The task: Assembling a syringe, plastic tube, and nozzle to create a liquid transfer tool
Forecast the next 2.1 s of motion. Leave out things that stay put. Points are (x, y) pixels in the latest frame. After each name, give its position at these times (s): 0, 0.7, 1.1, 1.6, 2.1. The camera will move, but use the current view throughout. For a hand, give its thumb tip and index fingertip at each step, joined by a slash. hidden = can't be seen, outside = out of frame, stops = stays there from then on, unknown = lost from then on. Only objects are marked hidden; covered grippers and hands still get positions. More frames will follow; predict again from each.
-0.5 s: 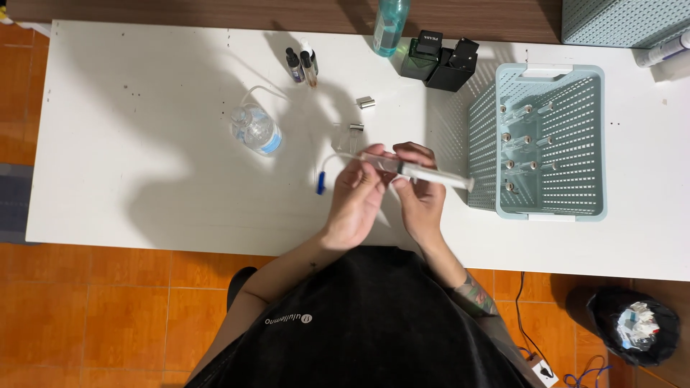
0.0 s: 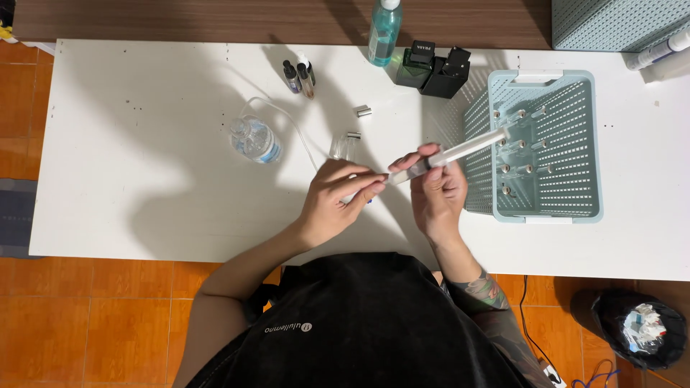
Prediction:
clear plastic syringe: (444, 157) (445, 172) (450, 180) (460, 163) (390, 199)
short clear tube with blue nozzle: (364, 195) (371, 213) (366, 223) (343, 214) (360, 215)
left hand: (381, 187)/(386, 175) (391, 210)/(396, 208) (394, 221)/(397, 226) (373, 213)/(379, 219) (333, 191)/(351, 198)
right hand: (437, 171)/(422, 151) (437, 184)/(421, 181) (446, 192)/(432, 190) (450, 185)/(439, 179) (369, 217)/(358, 204)

